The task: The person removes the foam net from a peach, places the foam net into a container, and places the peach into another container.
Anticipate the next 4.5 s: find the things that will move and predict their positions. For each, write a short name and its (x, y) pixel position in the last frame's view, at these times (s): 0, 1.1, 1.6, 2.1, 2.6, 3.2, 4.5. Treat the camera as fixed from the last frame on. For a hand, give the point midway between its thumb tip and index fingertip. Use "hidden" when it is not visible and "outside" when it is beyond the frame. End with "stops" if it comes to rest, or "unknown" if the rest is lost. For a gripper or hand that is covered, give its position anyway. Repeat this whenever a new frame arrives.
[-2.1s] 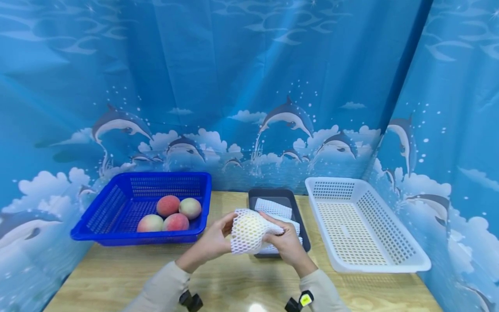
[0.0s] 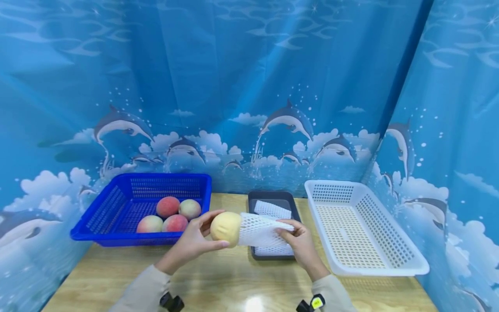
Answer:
yellow peach: (226, 229) (206, 229) (196, 227) (189, 225) (187, 225) (185, 222) (133, 193)
white foam net: (263, 230) (280, 200) (273, 210) (272, 216) (271, 216) (271, 217) (276, 212)
left hand: (226, 225) (205, 227) (195, 223) (187, 222) (185, 222) (182, 219) (132, 190)
right hand: (276, 226) (295, 197) (285, 209) (284, 216) (284, 218) (284, 217) (292, 201)

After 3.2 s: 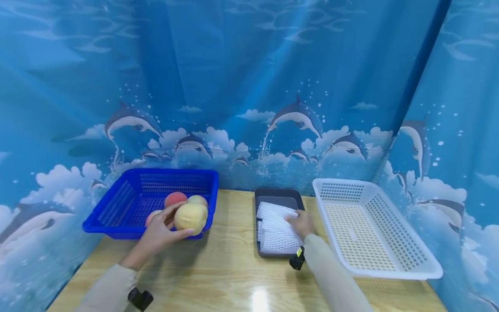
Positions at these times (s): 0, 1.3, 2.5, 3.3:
yellow peach: (191, 218) (142, 189) (150, 202) (153, 205)
left hand: (189, 215) (140, 185) (144, 200) (146, 201)
right hand: (291, 216) (299, 200) (305, 206) (306, 207)

